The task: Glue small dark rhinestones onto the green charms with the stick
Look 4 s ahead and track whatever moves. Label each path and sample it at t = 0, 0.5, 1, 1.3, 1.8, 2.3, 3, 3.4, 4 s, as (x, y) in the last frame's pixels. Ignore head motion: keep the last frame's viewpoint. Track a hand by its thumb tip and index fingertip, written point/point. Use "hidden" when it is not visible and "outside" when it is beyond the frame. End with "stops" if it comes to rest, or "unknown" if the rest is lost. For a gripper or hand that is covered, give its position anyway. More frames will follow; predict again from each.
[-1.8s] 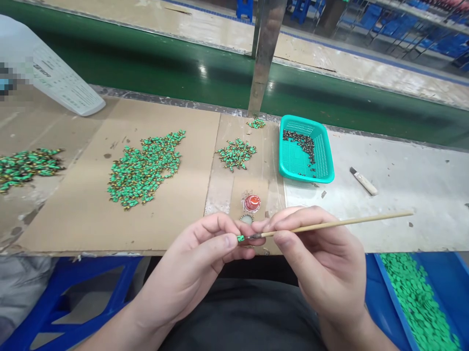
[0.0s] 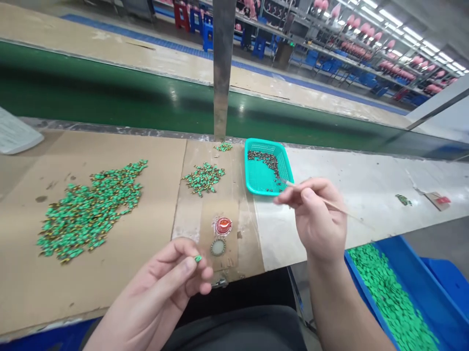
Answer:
thin wooden glue stick: (325, 202) (265, 158) (271, 161) (273, 249) (267, 272) (261, 281) (253, 284) (266, 276) (262, 288)
small green charm: (198, 258) (192, 258) (192, 261) (203, 271) (208, 281) (209, 279) (208, 274) (210, 279) (213, 277)
small dark rhinestone: hidden hidden hidden (231, 253) (219, 278) (214, 277) (215, 278) (216, 278) hidden
left hand: (203, 253)/(193, 264) (194, 258)/(184, 261) (199, 261)/(189, 267) (207, 265)/(205, 275) (212, 280)/(208, 292) (212, 276)/(209, 286) (220, 274)/(211, 284) (215, 276)/(207, 291) (211, 280)/(207, 292)
right hand: (300, 187)/(294, 193) (255, 161)/(256, 157) (258, 166)/(257, 167) (240, 245)/(242, 252) (227, 271)/(222, 289) (221, 274)/(213, 294) (220, 273)/(205, 296) (216, 276)/(219, 291) (220, 273)/(222, 292)

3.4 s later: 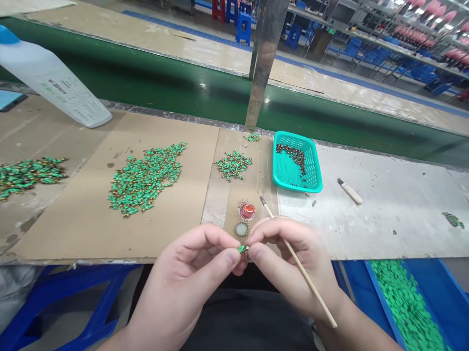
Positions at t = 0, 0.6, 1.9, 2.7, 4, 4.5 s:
thin wooden glue stick: (295, 256) (289, 266) (297, 266) (297, 255) (307, 267) (309, 278)
small green charm: (242, 249) (243, 247) (247, 252) (246, 245) (257, 263) (258, 278)
small dark rhinestone: (247, 249) hidden hidden (251, 244) (261, 263) hidden
left hand: (247, 247)/(237, 258) (240, 251)/(237, 259) (239, 251)/(242, 260) (253, 246)/(244, 254) (236, 265)/(258, 274) (223, 284)/(256, 291)
right hand: (247, 247)/(251, 259) (249, 246)/(252, 261) (247, 253)/(250, 263) (247, 247)/(255, 255) (258, 264)/(261, 272) (259, 281)/(261, 288)

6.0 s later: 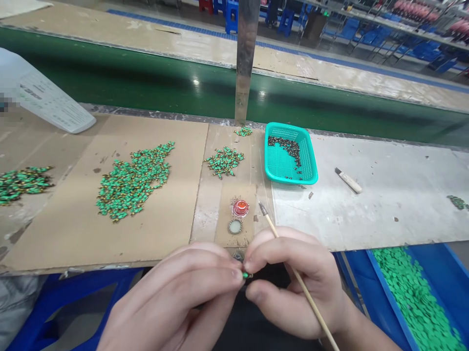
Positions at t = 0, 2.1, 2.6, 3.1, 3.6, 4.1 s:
thin wooden glue stick: (298, 275) (290, 278) (289, 285) (292, 280) (290, 267) (303, 253)
small green charm: (245, 275) (243, 285) (241, 278) (237, 267) (235, 256) hidden
small dark rhinestone: (250, 276) hidden hidden (243, 267) (241, 255) hidden
right hand: (242, 285)/(245, 285) (242, 284)/(244, 292) (246, 277)/(248, 289) (239, 272)/(246, 279) (239, 260)/(245, 272) (263, 236)/(258, 240)

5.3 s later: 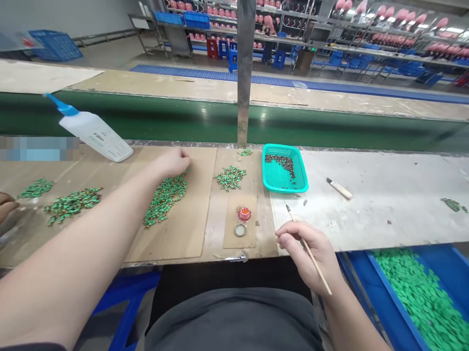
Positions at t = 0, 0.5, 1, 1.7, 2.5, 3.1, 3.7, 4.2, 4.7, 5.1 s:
thin wooden glue stick: (307, 248) (312, 251) (302, 251) (301, 213) (298, 210) (279, 203) (278, 204) (279, 208) (279, 218) (283, 221)
small green charm: hidden hidden (195, 220) (210, 225) (213, 222) (226, 217) (226, 220) (227, 226) (227, 238) (226, 239)
left hand: (201, 153)/(195, 149) (208, 207)/(196, 208) (199, 225)/(197, 212) (216, 230)/(204, 228) (219, 227)/(210, 217) (232, 220)/(225, 224) (233, 221)/(225, 228) (231, 223)/(227, 235) (230, 235)/(225, 245) (228, 236)/(224, 246)
right hand: (279, 233)/(276, 240) (308, 231)/(282, 240) (275, 235)/(272, 236) (280, 208)/(273, 213) (278, 210)/(276, 210) (261, 205)/(265, 209) (258, 205)/(263, 210) (260, 209)/(263, 216) (251, 229)/(256, 225) (246, 235)/(250, 229)

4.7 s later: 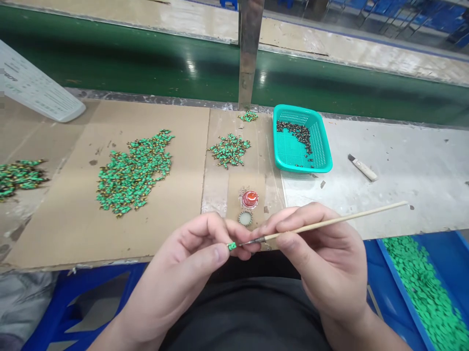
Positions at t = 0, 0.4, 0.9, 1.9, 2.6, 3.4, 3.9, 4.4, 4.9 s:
thin wooden glue stick: (324, 223) (337, 232) (336, 232) (327, 225) (332, 225) (362, 152) (286, 128) (294, 125) (329, 210)
small green charm: (232, 246) (231, 248) (230, 249) (231, 255) (230, 254) (214, 231) (212, 232) (211, 233) (239, 220)
left hand: (238, 243)/(229, 256) (235, 245)/(228, 257) (231, 246)/(225, 258) (235, 250)/(231, 260) (234, 249)/(233, 260) (212, 226)/(205, 236) unknown
right hand: (272, 236)/(283, 233) (264, 246)/(276, 243) (262, 249)/(273, 243) (264, 247)/(272, 245) (265, 251)/(272, 245) (337, 120)/(318, 135) (272, 134)/(274, 128) (274, 125)/(279, 124) (270, 205)/(276, 203)

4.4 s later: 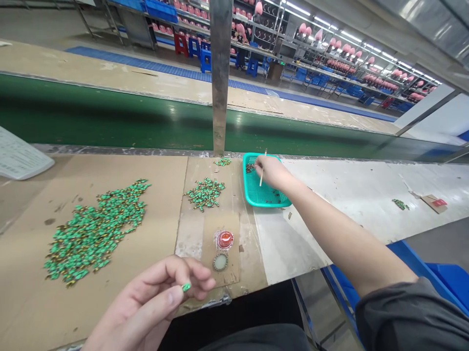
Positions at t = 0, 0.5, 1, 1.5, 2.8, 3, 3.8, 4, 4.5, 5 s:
thin wooden glue stick: (263, 168) (285, 246) (281, 281) (276, 287) (279, 297) (280, 300) (273, 298) (272, 298) (273, 296) (270, 293)
small green charm: (186, 287) (214, 267) (223, 284) (225, 286) (221, 283) (224, 287) (225, 290) (225, 288) stops
small dark rhinestone: hidden (244, 243) (236, 279) (231, 284) (227, 282) (229, 285) hidden hidden hidden hidden
left hand: (186, 278)/(179, 292) (216, 264)/(211, 278) (226, 278)/(223, 297) (228, 281)/(220, 303) (223, 281)/(217, 303) (222, 285)/(222, 302) (212, 295)/(224, 302) (213, 293)/(225, 301) (214, 290)/(223, 299) (212, 287)/(224, 304)
right hand: (247, 169)/(251, 167) (240, 248)/(246, 245) (242, 277)/(241, 293) (235, 284)/(241, 306) (230, 286)/(232, 291) (222, 292)/(230, 298) (226, 293)/(230, 306) (226, 291)/(230, 304) (226, 288)/(229, 299) (228, 287)/(228, 299)

